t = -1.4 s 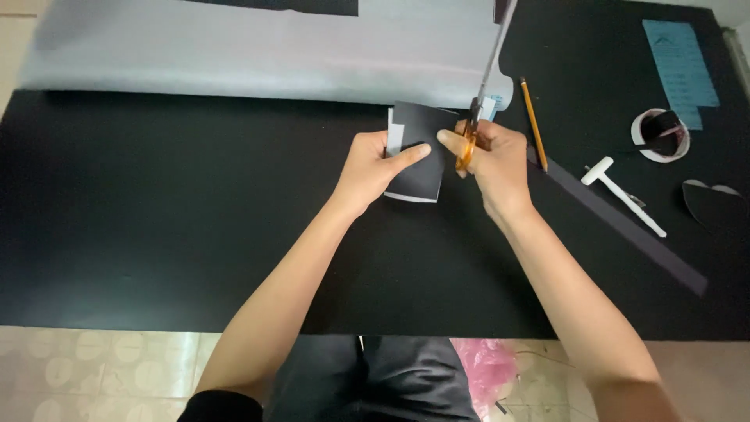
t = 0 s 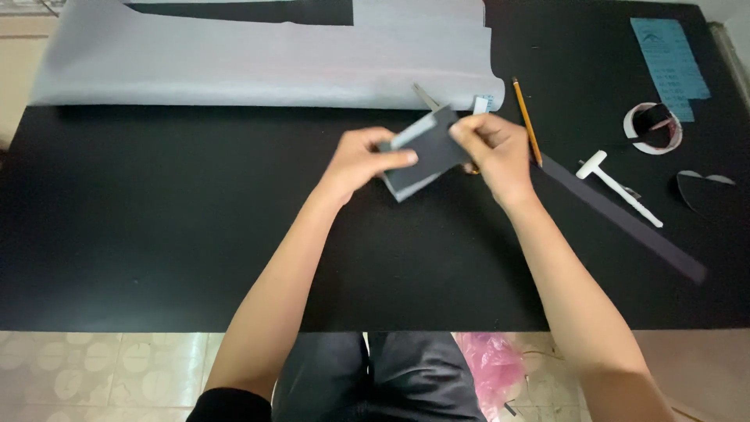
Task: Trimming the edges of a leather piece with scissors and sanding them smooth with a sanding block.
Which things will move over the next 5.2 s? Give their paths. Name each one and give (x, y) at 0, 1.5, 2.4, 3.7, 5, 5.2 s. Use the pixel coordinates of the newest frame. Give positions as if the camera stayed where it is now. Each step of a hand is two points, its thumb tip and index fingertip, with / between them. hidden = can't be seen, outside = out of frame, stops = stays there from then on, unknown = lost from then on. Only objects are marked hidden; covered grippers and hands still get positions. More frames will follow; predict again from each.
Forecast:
black leather piece: (424, 154) (420, 128) (394, 129) (410, 145) (404, 138) (405, 137)
folded blue and white sandpaper: (482, 105) (482, 105) (496, 96) (459, 122) (445, 140) (422, 159)
left hand: (416, 161)/(406, 153) (401, 132)/(392, 116) (394, 118)/(396, 137) (416, 132)/(404, 161) (410, 122)/(402, 154) (407, 123)/(401, 152)
right hand: (451, 125)/(452, 129) (449, 127)/(448, 131) (488, 100)/(493, 101) (469, 128)/(471, 138) (457, 141)/(460, 151) (432, 149)/(439, 163)

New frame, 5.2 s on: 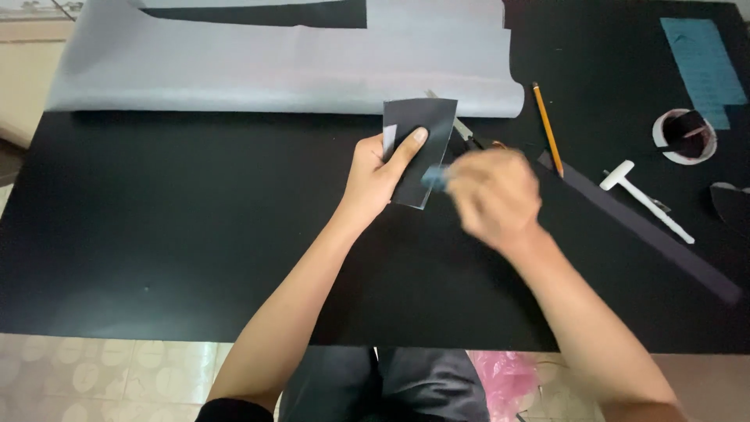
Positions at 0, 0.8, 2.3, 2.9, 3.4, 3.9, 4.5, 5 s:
folded blue and white sandpaper: (436, 177) (486, 132) (438, 182) (439, 180) (455, 158) (487, 130) (445, 175) (433, 187)
left hand: (420, 136)/(414, 166) (431, 146)/(415, 177) (419, 144)/(411, 165) (424, 147)/(415, 171) (427, 146)/(420, 169) (432, 150)/(424, 172) (423, 149)/(418, 171) (425, 148)/(418, 169)
right hand: (446, 165)/(453, 180) (492, 138)/(494, 147) (445, 178)/(446, 185) (444, 180)/(448, 186) (457, 164)/(460, 171) (487, 139)/(491, 149) (445, 181)/(452, 188) (441, 192)/(447, 197)

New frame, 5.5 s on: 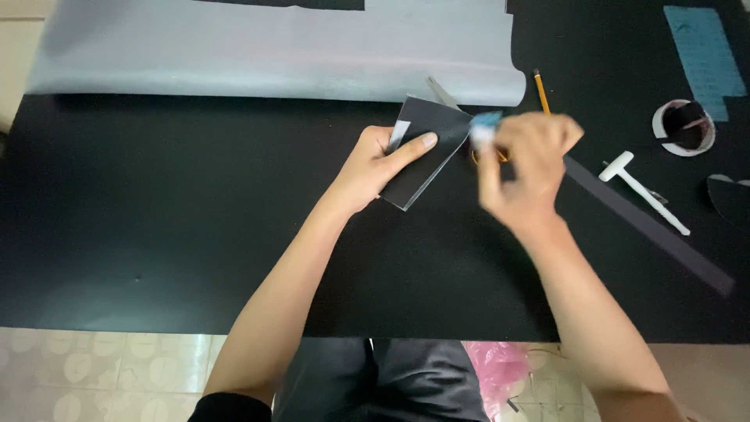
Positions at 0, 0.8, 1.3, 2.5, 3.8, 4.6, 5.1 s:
black leather piece: (420, 150) (420, 150) (426, 143) (421, 139) (418, 135) (429, 151) (431, 152)
folded blue and white sandpaper: (485, 128) (484, 125) (500, 109) (465, 145) (452, 159) (482, 126) (481, 141)
left hand: (430, 140)/(420, 163) (434, 141)/(418, 168) (432, 120)/(413, 164) (426, 121)/(412, 158) (419, 118)/(413, 154) (435, 136)/(418, 167) (443, 140)/(425, 173)
right hand: (485, 140)/(490, 150) (492, 130)/(489, 142) (497, 113)/(490, 123) (489, 146)/(473, 159) (480, 148)/(468, 166) (506, 113)/(495, 128) (502, 128)/(490, 141)

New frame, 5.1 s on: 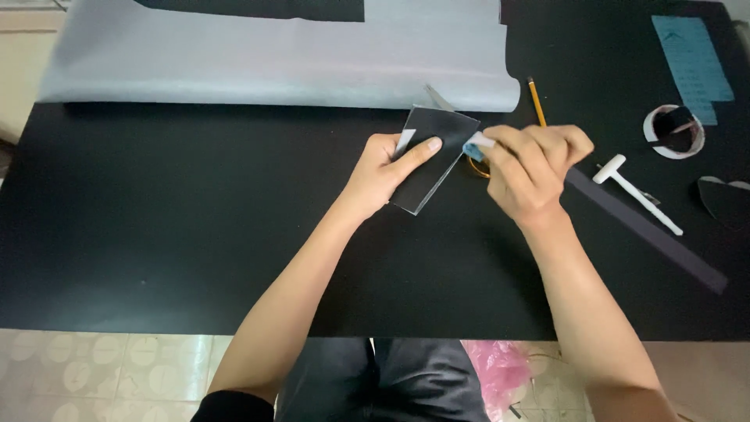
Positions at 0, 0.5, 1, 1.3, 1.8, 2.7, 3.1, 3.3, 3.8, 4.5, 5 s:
black leather piece: (429, 156) (426, 150) (419, 140) (415, 137) (423, 130) (413, 137) (415, 139) (419, 141) (423, 145) (427, 136) (422, 145)
folded blue and white sandpaper: (477, 145) (468, 141) (441, 178) (435, 183) (457, 141) (427, 185) (456, 150) (436, 172) (430, 193) (509, 115) (458, 148)
left hand: (440, 145)/(423, 176) (424, 132)/(413, 168) (415, 122)/(407, 160) (408, 120)/(404, 153) (393, 138)/(399, 127) (412, 119)/(408, 151) (414, 123)/(408, 154) (415, 126)/(408, 155) (426, 128)/(415, 162) (437, 137)/(414, 164) (433, 157)/(418, 175)
right hand: (496, 133)/(486, 146) (485, 131)/(472, 144) (459, 164)/(447, 181) (452, 171)/(441, 185) (459, 146)/(459, 151) (452, 184)/(440, 190) (459, 168)/(460, 181) (447, 182)/(445, 192) (452, 190)/(439, 193) (515, 122)/(507, 134) (484, 163)/(476, 175)

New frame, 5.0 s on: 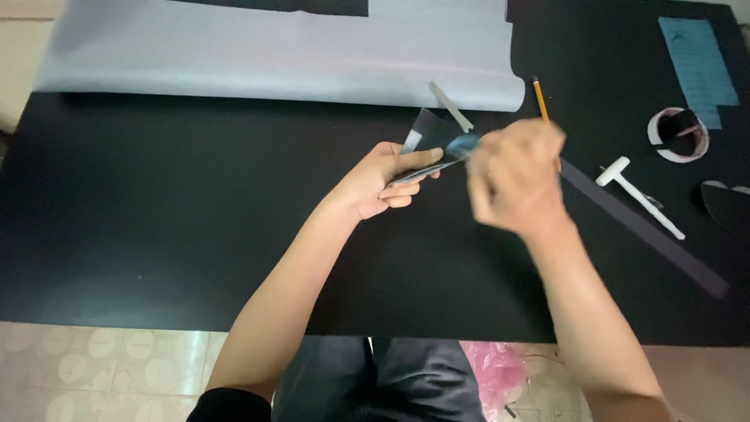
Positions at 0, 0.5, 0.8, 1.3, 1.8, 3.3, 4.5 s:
folded blue and white sandpaper: (463, 147) (459, 138) (455, 143) (481, 121) (433, 166) (458, 137) (429, 169)
left hand: (437, 156)/(422, 173) (427, 145)/(424, 164) (427, 144)/(428, 163) (424, 144)/(423, 163) (430, 141)/(422, 159) (426, 131)/(420, 154) (424, 133)/(420, 156)
right hand: (489, 162)/(481, 174) (486, 140)/(469, 150) (490, 145)/(466, 151) (519, 132)/(487, 136) (474, 164)/(443, 172) (490, 137)/(465, 145) (463, 166)/(438, 179)

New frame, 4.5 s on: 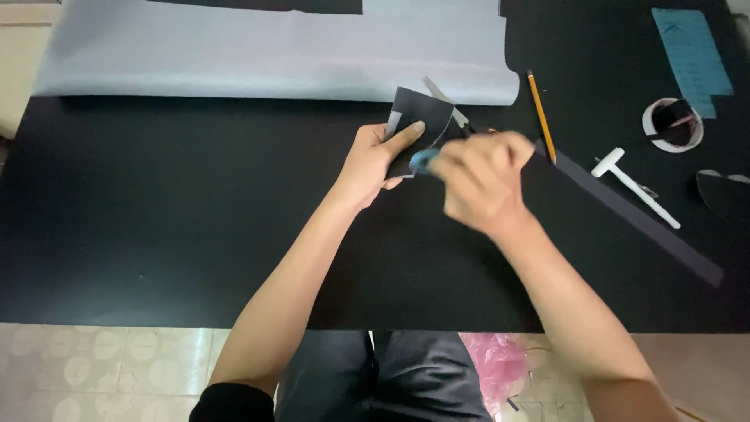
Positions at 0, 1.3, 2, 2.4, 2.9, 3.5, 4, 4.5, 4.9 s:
folded blue and white sandpaper: (424, 162) (489, 103) (429, 180) (425, 179) (437, 158) (488, 111) (472, 129) (436, 174) (450, 160)
right hand: (457, 158)/(433, 171) (512, 106)/(493, 117) (494, 155)/(466, 164) (461, 166)/(433, 178) (479, 154)/(449, 163) (507, 118)/(489, 127) (492, 140)/(486, 162) (450, 191)/(457, 209) (463, 177)/(464, 179)

